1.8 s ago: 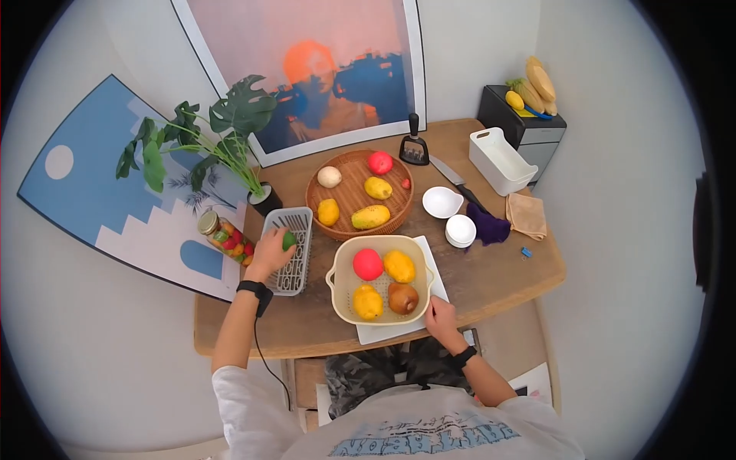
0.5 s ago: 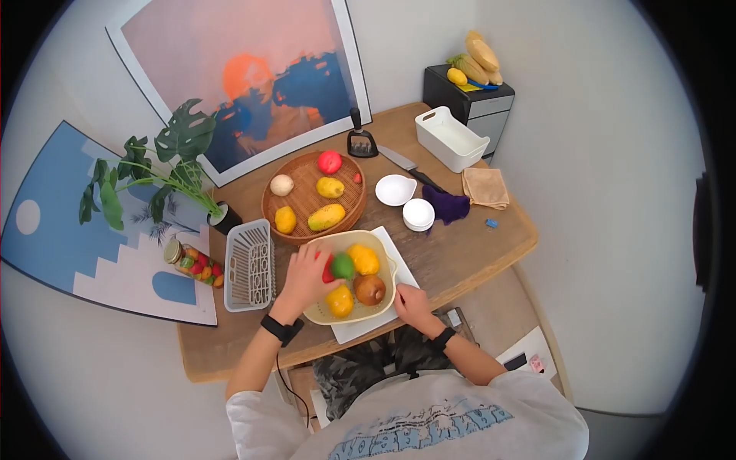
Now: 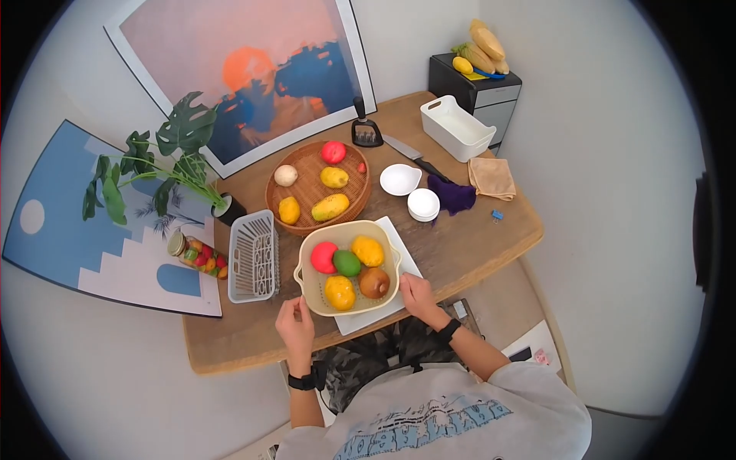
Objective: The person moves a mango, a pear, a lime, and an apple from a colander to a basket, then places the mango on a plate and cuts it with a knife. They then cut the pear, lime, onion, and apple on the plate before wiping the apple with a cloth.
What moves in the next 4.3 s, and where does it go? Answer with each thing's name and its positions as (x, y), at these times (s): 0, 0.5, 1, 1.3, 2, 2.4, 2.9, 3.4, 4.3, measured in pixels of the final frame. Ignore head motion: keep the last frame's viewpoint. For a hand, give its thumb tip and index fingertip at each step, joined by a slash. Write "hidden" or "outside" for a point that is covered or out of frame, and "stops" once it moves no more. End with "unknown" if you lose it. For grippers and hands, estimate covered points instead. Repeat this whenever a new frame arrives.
left hand: (303, 299)/(303, 302) (301, 302)/(304, 313) (296, 310)/(299, 322) (296, 314)/(302, 324) (306, 316)/(308, 326) (306, 312)/(308, 326) (297, 319)/(306, 336) (299, 317)/(307, 334) (297, 313)/(303, 330)

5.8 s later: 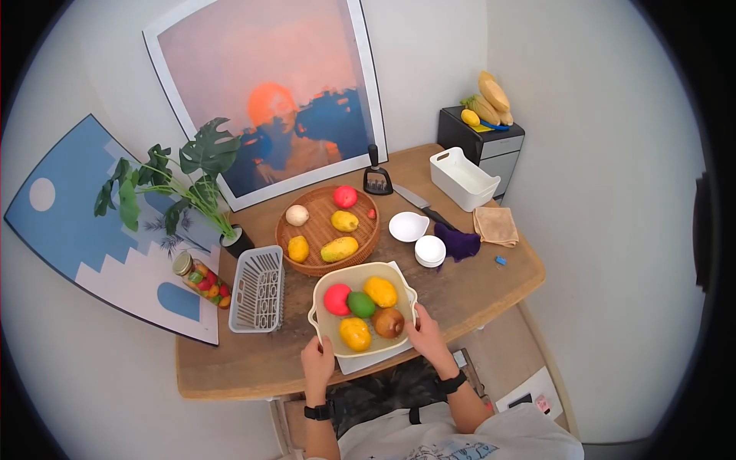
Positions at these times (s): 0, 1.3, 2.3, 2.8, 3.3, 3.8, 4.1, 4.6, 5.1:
beige plastic colander: (362, 308) (357, 293) (355, 301) (354, 303) (354, 307) (357, 304) (362, 316) stops
red apple: (337, 299) (324, 276) (320, 284) (322, 286) (329, 285) (323, 287) (338, 315) (336, 311) (330, 313)
yellow mango: (381, 291) (378, 263) (380, 278) (382, 278) (373, 281) (371, 271) (386, 299) (391, 299) (380, 289)
yellow mango: (355, 333) (341, 322) (341, 332) (344, 335) (346, 338) (348, 336) (355, 347) stops
left hand: (326, 336)/(324, 348) (307, 338)/(314, 356) (306, 349)/(315, 364) (307, 348)/(315, 363) (309, 351)/(317, 366) (310, 351)/(319, 366) (318, 348)/(323, 364) stops
right hand: (406, 323)/(410, 309) (420, 318)/(419, 294) (419, 320)/(419, 296) (416, 320)/(417, 297) (415, 326)/(416, 301) (419, 322)/(421, 300) stops

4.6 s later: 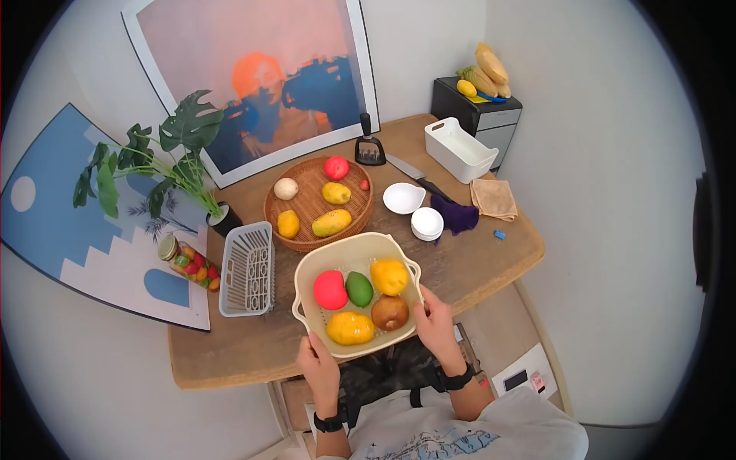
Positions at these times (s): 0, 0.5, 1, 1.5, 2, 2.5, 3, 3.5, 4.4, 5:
red apple: (330, 290) (324, 293) (320, 296) (319, 289) (321, 281) (319, 274) (331, 285) (333, 281) (333, 290) (334, 290)
yellow mango: (389, 276) (377, 265) (387, 273) (380, 268) (380, 259) (377, 254) (372, 272) stops
brown pear: (390, 313) (391, 306) (390, 305) (394, 303) (390, 298) (389, 294) (387, 306) stops
left hand: (313, 334)/(319, 349) (311, 333)/(319, 348) (310, 339)/(323, 349) (313, 336)/(323, 350) (312, 336)/(322, 349) (316, 335)/(324, 351) (325, 332)/(330, 347) (328, 330)/(336, 337) stops

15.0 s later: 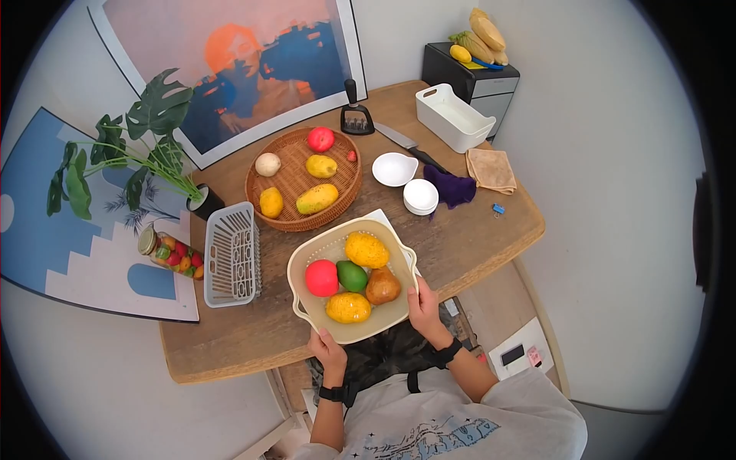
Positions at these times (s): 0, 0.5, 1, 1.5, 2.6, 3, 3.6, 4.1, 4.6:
left hand: (321, 327)/(325, 318) (321, 328)/(326, 319) (321, 328)/(326, 319) (321, 328)/(325, 319) (321, 327)/(326, 320) (321, 327)/(326, 319) (320, 303)/(310, 305) (339, 292)/(337, 263) (337, 286)/(315, 248)

